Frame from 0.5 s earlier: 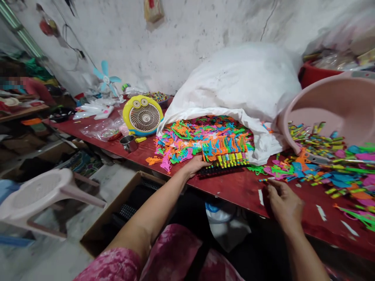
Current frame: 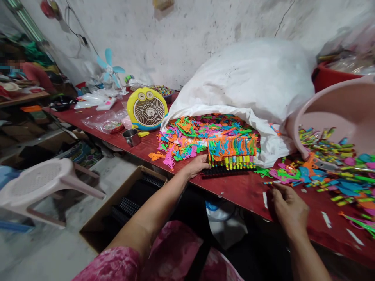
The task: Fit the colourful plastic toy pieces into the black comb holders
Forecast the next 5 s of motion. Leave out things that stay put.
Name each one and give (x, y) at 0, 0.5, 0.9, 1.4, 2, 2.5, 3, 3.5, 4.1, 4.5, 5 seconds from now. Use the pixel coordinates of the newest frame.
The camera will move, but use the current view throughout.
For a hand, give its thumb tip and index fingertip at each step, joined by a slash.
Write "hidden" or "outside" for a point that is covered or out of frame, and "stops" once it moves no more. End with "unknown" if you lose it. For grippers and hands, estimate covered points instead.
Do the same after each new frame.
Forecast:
black comb holder loaded with colourful toy pieces: (231, 157) (232, 158) (234, 160) (235, 161) (236, 167) (236, 166) (247, 171) (240, 166) (236, 167) stops
left hand: (212, 170)/(219, 160) (214, 170)/(219, 159) (216, 170)/(219, 159) (217, 170)/(219, 159) (220, 172)/(216, 168) (228, 192)/(226, 183) (244, 174)/(246, 162) (263, 172)/(248, 160) (256, 170)/(248, 165) stops
right hand: (274, 189)/(273, 184) (273, 189)/(272, 184) (273, 189)/(271, 184) (273, 189)/(271, 184) (243, 192)/(242, 186) (241, 178)/(241, 175) (253, 199)/(252, 195) (248, 183)/(246, 182) (245, 181)/(243, 179) stops

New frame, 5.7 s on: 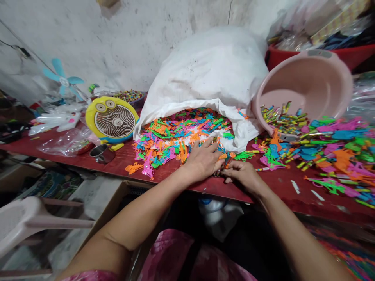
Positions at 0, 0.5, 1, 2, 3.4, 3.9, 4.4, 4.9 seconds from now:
orange plastic toy piece: hidden (227, 160) (282, 138) hidden hidden hidden hidden hidden
green plastic toy gun piece: hidden hidden hidden hidden (223, 167) (227, 165) (227, 164) (258, 153)
left hand: (225, 160)/(221, 157) (225, 161)/(221, 158) (227, 160)/(220, 159) (222, 165)/(220, 160) (219, 164)/(217, 163) (218, 163)/(216, 161) (218, 164)/(215, 161) (222, 166)/(218, 164)
right hand: (221, 172)/(225, 174) (222, 173)/(225, 176) (261, 149)/(264, 153) (215, 174)/(218, 179) (210, 176)/(215, 182) (212, 174)/(214, 176) (210, 174)/(214, 180) (250, 155)/(254, 160)

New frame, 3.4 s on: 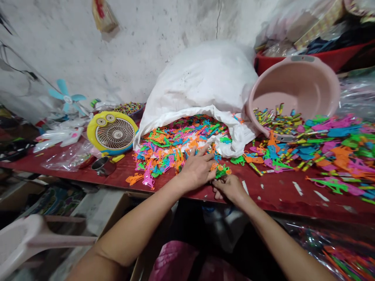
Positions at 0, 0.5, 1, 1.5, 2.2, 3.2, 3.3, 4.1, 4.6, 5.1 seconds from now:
black comb holder loaded with colourful toy pieces: (204, 167) (201, 168) (203, 168) (205, 170) (201, 169) (189, 175) (189, 173) (183, 174) stops
green plastic toy gun piece: (221, 173) (226, 170) (226, 169) (255, 156) (250, 150) stops
left hand: (217, 170)/(215, 168) (216, 168)/(214, 167) (216, 170)/(214, 167) (221, 171)/(217, 170) (200, 190)/(190, 172) (200, 178)/(194, 172) (199, 180)/(193, 171) (193, 194)/(189, 191) (192, 190)/(191, 192) (194, 189)/(192, 188)
right hand: (210, 183)/(216, 188) (211, 180)/(214, 182) (209, 180)/(215, 186) (248, 158)/(252, 163) (232, 180)/(227, 175) (208, 193)/(208, 185) (206, 187)/(206, 174) (194, 187)/(194, 172) (190, 182)/(196, 170) (191, 183)/(197, 171)

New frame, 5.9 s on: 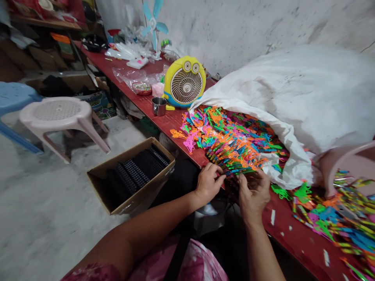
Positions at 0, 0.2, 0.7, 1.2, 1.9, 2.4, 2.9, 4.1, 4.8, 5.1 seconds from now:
black comb holder loaded with colourful toy pieces: (233, 160) (235, 160) (237, 162) (236, 162) (234, 160) (234, 163) (236, 160) (243, 164) (247, 166) (242, 164)
green plastic toy gun piece: hidden hidden hidden hidden (245, 170) (277, 185) (283, 194) stops
left hand: (224, 175)/(222, 174) (224, 164)/(227, 157) (244, 167)/(244, 162) (242, 167)/(245, 158) (230, 179)/(229, 177) (232, 180)/(230, 177) (234, 183)/(237, 177) (252, 168)/(254, 156) (249, 162)/(249, 162) (250, 162)/(249, 162)
right hand: (241, 175)/(253, 169) (242, 175)/(251, 169) (241, 176)/(251, 169) (243, 173)/(252, 170) (245, 174)/(254, 171) (279, 184)/(283, 186) (255, 171)/(250, 173) (260, 176)/(261, 178) (267, 178)/(269, 182) (256, 171)/(260, 177)

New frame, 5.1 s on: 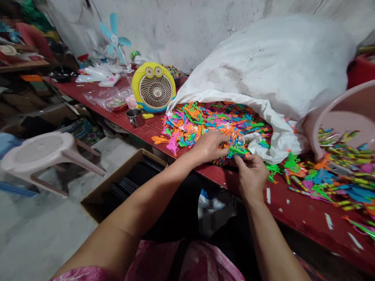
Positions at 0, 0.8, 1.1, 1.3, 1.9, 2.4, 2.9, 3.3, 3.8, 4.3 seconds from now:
right hand: (235, 155)/(241, 159) (231, 157)/(235, 159) (232, 155)/(237, 159) (230, 158)/(233, 161) (231, 158)/(237, 146) (233, 156)/(235, 144) (231, 157)/(233, 145) (230, 156)/(229, 145) (233, 155)/(233, 145) (231, 156)/(234, 146)

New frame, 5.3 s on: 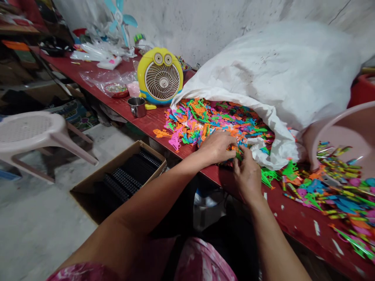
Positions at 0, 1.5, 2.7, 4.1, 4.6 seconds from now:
left hand: (234, 149)/(234, 150) (234, 149)/(233, 149) (231, 154)/(235, 147) (225, 151)/(233, 147) (226, 151)/(233, 147)
right hand: (236, 159)/(238, 146) (237, 157)/(240, 145) (236, 158)/(232, 147) (233, 156)/(229, 152) (237, 155)/(234, 154)

